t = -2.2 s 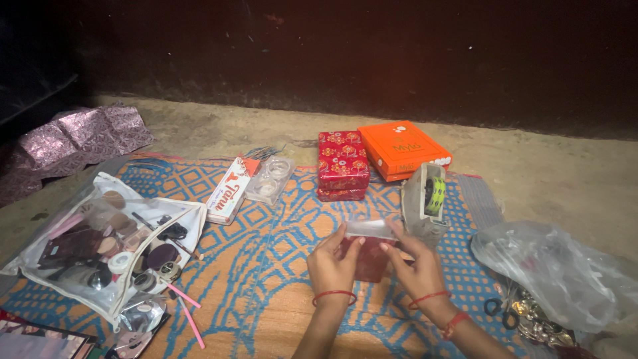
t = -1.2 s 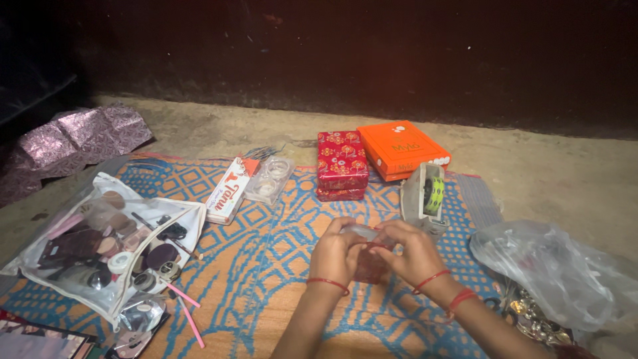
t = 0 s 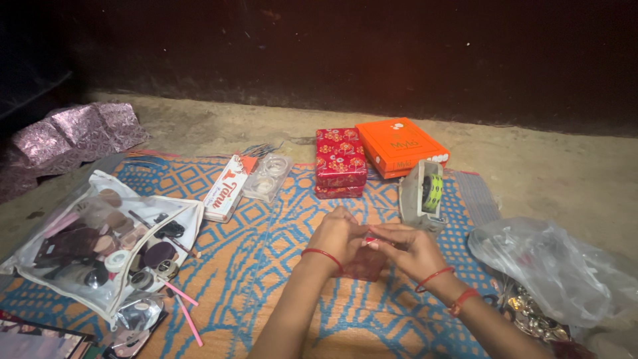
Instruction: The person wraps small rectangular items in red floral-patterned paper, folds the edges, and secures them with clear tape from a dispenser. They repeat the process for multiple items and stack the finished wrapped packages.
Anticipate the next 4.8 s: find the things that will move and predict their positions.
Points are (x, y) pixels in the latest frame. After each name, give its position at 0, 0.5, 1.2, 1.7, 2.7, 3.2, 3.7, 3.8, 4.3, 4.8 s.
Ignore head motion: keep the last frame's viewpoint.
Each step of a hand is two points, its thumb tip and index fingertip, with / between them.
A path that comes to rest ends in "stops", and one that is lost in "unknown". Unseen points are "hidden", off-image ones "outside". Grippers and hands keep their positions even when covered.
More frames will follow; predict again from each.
small red floral wrapped package: (365, 255) (363, 256) (366, 254) (368, 254) (376, 256) (380, 254) (372, 256) (370, 255) (363, 250) (364, 249)
left hand: (363, 242)/(368, 229) (361, 237)/(361, 227) (361, 231)/(361, 224) (362, 233)/(361, 226) (384, 240)/(389, 224) (383, 238)/(383, 215) (380, 238)/(384, 214) (377, 240)/(379, 218) (355, 227)/(340, 216) (348, 224)/(342, 215)
right hand: (373, 247)/(370, 230) (373, 247)/(370, 231) (387, 242)/(391, 233) (387, 248)/(386, 231) (386, 242)/(384, 235) (385, 235)/(384, 225) (384, 236)/(379, 225) (384, 236)/(379, 225) (385, 232)/(379, 222) (386, 230)/(381, 221)

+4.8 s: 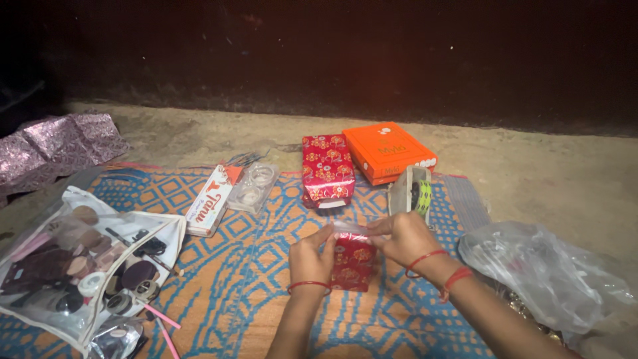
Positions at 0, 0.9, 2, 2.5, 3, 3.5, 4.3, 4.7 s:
left hand: (335, 234)/(330, 225) (336, 235)/(332, 227) (343, 244)/(334, 241) (344, 244)/(339, 210) (344, 244)/(347, 236) (359, 245)/(359, 234) (358, 234)/(355, 227) (351, 215)/(347, 207)
right hand: (374, 239)/(368, 230) (374, 242)/(369, 232) (373, 251)/(362, 237) (373, 251)/(360, 236) (374, 250)/(360, 236) (375, 247)/(359, 234) (387, 229)/(383, 215) (442, 226)/(443, 221)

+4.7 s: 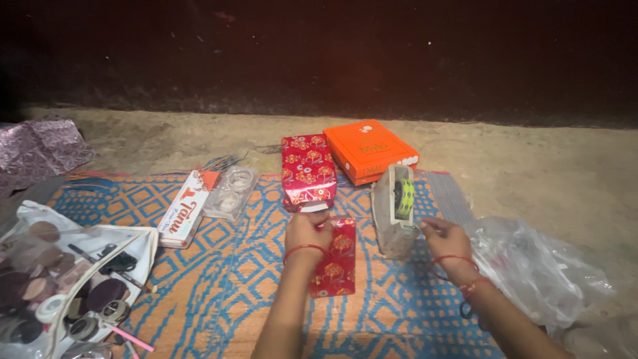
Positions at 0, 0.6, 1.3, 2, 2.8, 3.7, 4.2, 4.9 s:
left hand: (332, 221)/(327, 213) (326, 214)/(324, 210) (326, 215)/(323, 211) (328, 220)/(325, 210) (317, 222)/(319, 212) stops
right hand: (425, 227)/(426, 221) (413, 221)/(418, 222) (422, 209)/(422, 215) (439, 213)/(438, 212) (425, 238)/(425, 235) (420, 241)/(418, 243) stops

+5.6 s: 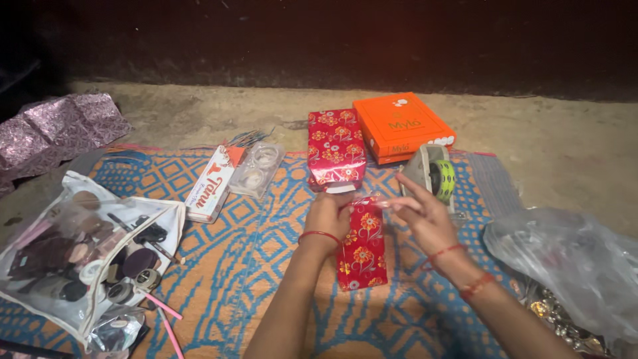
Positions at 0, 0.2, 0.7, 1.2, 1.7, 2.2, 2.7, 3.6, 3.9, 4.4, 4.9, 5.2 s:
left hand: (349, 208)/(354, 194) (349, 209)/(352, 196) (350, 210)/(348, 196) (350, 211)/(350, 195) (349, 214)/(348, 177) (356, 212)/(350, 195) (357, 212)/(365, 196) (344, 213)/(348, 200) (345, 214)/(350, 198) (349, 216)/(357, 199) (347, 220)/(358, 204) (345, 222)/(351, 206)
right hand: (399, 209)/(398, 178) (379, 205)/(376, 166) (378, 200)/(374, 161) (380, 205)/(378, 163) (386, 210)/(375, 164) (391, 213)/(377, 166) (392, 213)/(377, 166) (390, 208)/(368, 177) (380, 216)/(355, 194) (382, 220)/(360, 199) (370, 230)/(363, 199) (390, 212)/(396, 193)

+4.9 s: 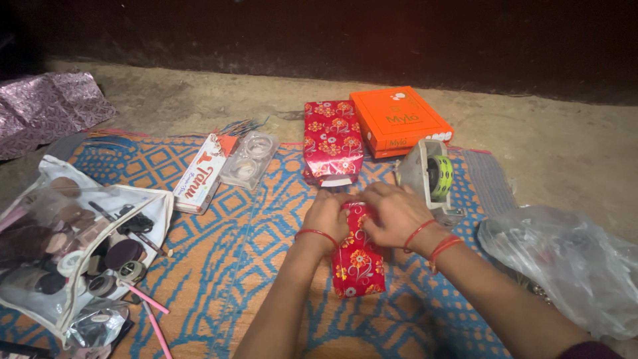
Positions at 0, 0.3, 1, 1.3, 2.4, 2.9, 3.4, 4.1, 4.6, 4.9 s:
small red floral wrapped package: (357, 249) (358, 249) (364, 196) (370, 194) (277, 163) (280, 175) (276, 183) stops
left hand: (344, 212)/(355, 196) (342, 215)/(348, 198) (322, 195)/(312, 188) (352, 210)/(294, 174) (291, 191)/(242, 177) (310, 196)/(266, 157) (325, 197)/(325, 150) (348, 206)/(330, 157) (328, 212)/(329, 158) (328, 208)/(325, 155)
right hand: (367, 223)/(361, 191) (387, 206)/(393, 187) (392, 217)/(386, 215) (401, 210)/(394, 211) (381, 175)/(379, 178) (358, 157)/(361, 171) (353, 151)/(359, 165) (346, 148)/(344, 159) (351, 152)/(355, 161) (348, 156)/(354, 162)

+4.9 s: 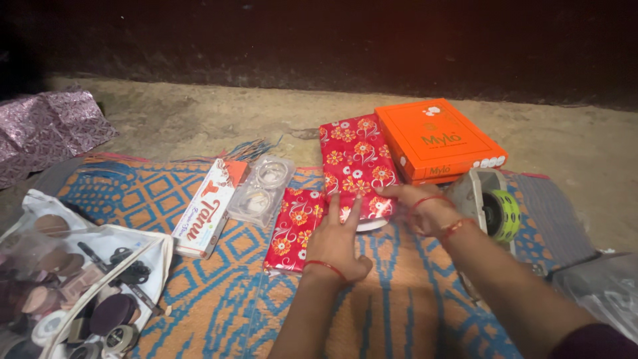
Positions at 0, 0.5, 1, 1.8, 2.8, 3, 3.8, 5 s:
large red floral wrapped package: (357, 169) (365, 182) (439, 247) (457, 327) (445, 328) (451, 334) (454, 337) (465, 345)
left hand: (363, 261)/(356, 194) (363, 268)/(331, 200) (369, 253)/(369, 186) (407, 278)/(399, 262) (394, 274)/(391, 243) (393, 276)/(397, 262) (408, 305)/(404, 275) (409, 284)/(427, 270)
right hand: (381, 190)/(386, 194) (388, 194)/(382, 193) (431, 211)/(444, 202) (425, 287)/(417, 210) (450, 277)/(433, 263) (452, 284)/(435, 274) (462, 283)/(448, 278) (475, 292)/(463, 270)

